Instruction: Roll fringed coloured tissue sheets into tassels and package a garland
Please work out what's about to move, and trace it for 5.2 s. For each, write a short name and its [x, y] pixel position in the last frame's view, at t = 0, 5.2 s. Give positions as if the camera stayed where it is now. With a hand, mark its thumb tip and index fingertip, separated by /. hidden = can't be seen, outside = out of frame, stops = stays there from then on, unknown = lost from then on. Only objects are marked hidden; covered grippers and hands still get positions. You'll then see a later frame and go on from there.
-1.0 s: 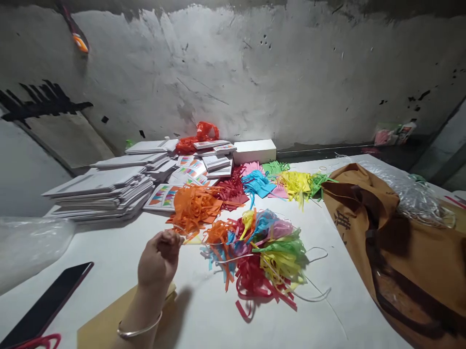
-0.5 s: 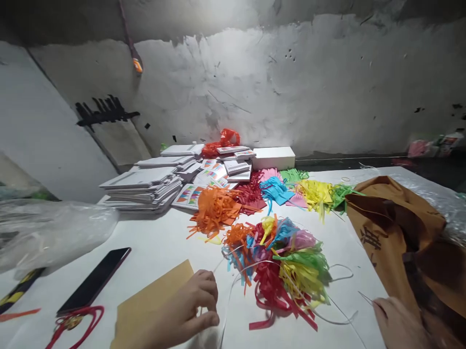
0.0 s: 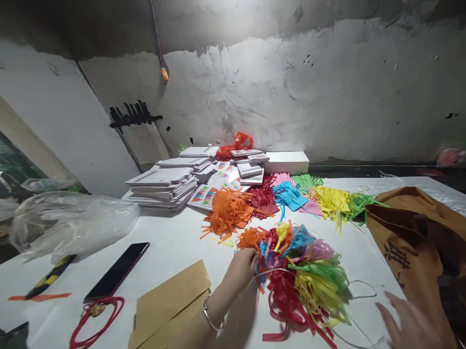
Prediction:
multicoloured tissue tassel garland on white string: [295, 271] [269, 300]
left hand: [257, 254]/[261, 262] [232, 258]/[232, 263]

